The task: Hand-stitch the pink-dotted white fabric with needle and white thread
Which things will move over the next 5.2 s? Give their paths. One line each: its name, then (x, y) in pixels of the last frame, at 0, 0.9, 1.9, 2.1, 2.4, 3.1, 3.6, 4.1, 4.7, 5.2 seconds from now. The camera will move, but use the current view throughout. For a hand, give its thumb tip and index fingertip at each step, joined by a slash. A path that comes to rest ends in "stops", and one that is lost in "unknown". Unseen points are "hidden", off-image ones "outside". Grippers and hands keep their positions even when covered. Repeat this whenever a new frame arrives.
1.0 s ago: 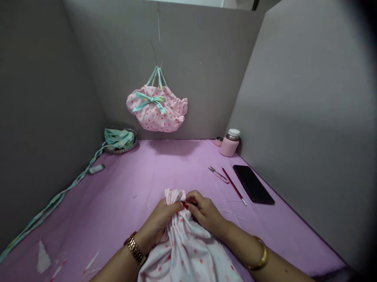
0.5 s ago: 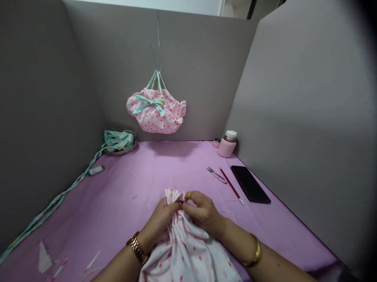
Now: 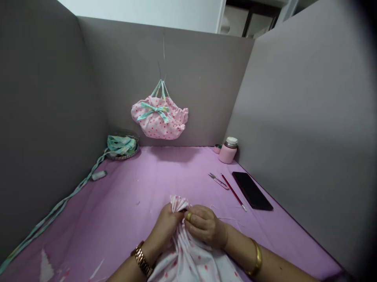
pink-dotted white fabric: (188, 255) (171, 232) (173, 227) stops
needle with white thread: (185, 213) (215, 158) (258, 162) (232, 161) (185, 198) (233, 163) (180, 197) (183, 195) (187, 194) (187, 195)
left hand: (189, 211)/(188, 208) (169, 198)/(171, 196) (171, 198)/(174, 196) (171, 198)/(173, 194) (172, 199)/(174, 194) (172, 198)/(172, 195) (174, 198)/(176, 194) (172, 196)/(175, 192) (172, 193)/(176, 193) (174, 199)/(175, 197)
right hand: (186, 230)/(181, 230) (220, 160)/(223, 160) (259, 160)/(264, 168) (235, 164)/(239, 162) (184, 201)/(178, 194) (232, 162)/(232, 165) (177, 199)/(178, 201) (180, 195)/(184, 201) (184, 196)/(187, 202) (184, 197)/(189, 203)

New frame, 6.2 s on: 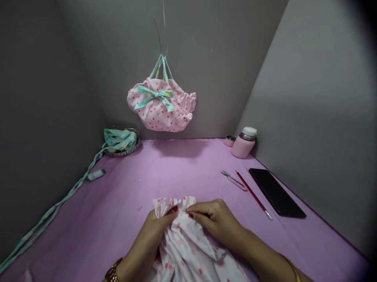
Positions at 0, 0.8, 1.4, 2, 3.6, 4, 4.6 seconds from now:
left hand: (181, 209)/(185, 205) (184, 213)/(187, 207) (184, 214)/(186, 211) (183, 213)/(185, 212) (178, 211)/(178, 216) (183, 211)/(183, 214) (185, 214)/(189, 210)
right hand: (191, 213)/(182, 217) (194, 215)/(185, 193) (192, 218)/(190, 221) (190, 217)/(190, 221) (189, 216)/(187, 222) stops

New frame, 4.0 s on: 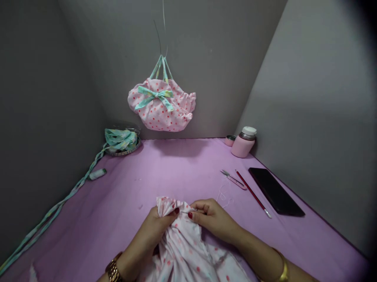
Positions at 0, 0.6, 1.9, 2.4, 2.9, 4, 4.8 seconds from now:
left hand: (183, 209)/(183, 212) (185, 212)/(189, 208) (189, 216)/(192, 212) (183, 212)/(189, 207) (185, 214)/(189, 211) (181, 213)/(175, 220) (183, 218)/(182, 219)

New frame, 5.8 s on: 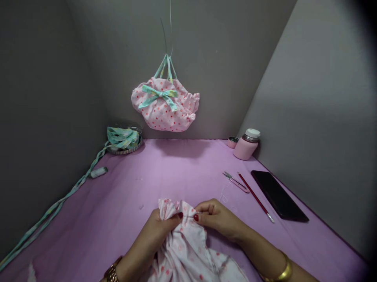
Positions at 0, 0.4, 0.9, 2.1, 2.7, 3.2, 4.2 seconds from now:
left hand: (184, 218)/(185, 220) (183, 217)/(180, 223) (182, 215)/(178, 222) (189, 214)/(191, 212) (190, 215)/(192, 213) (185, 217)/(190, 216) (178, 220)/(178, 229)

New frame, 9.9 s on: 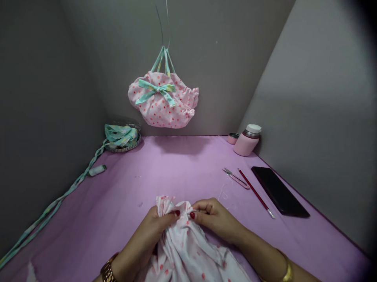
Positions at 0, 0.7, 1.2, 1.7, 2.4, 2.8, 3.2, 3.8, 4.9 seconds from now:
pink-dotted white fabric: (185, 248) (186, 250) (186, 251) (187, 252) (186, 250) (187, 251) (192, 254) (190, 253) (186, 268)
needle with white thread: (187, 215) (190, 218) (192, 220) (189, 220) (187, 213) (187, 213) (187, 211) (185, 218) (180, 226)
left hand: (183, 214)/(185, 217) (185, 221)/(191, 218) (185, 223)/(193, 217) (189, 225)/(195, 221) (187, 218)/(193, 215) (188, 217)/(195, 213) (196, 225)/(199, 225) (193, 222)/(198, 220) (185, 222)/(192, 223)
right hand: (190, 215)/(187, 221) (193, 221)/(188, 224) (194, 224)/(189, 227) (192, 223)/(190, 226) (187, 213)/(188, 216) (189, 213)/(188, 212) (186, 212)/(187, 217) (190, 218)/(186, 226) (188, 233)/(180, 234)

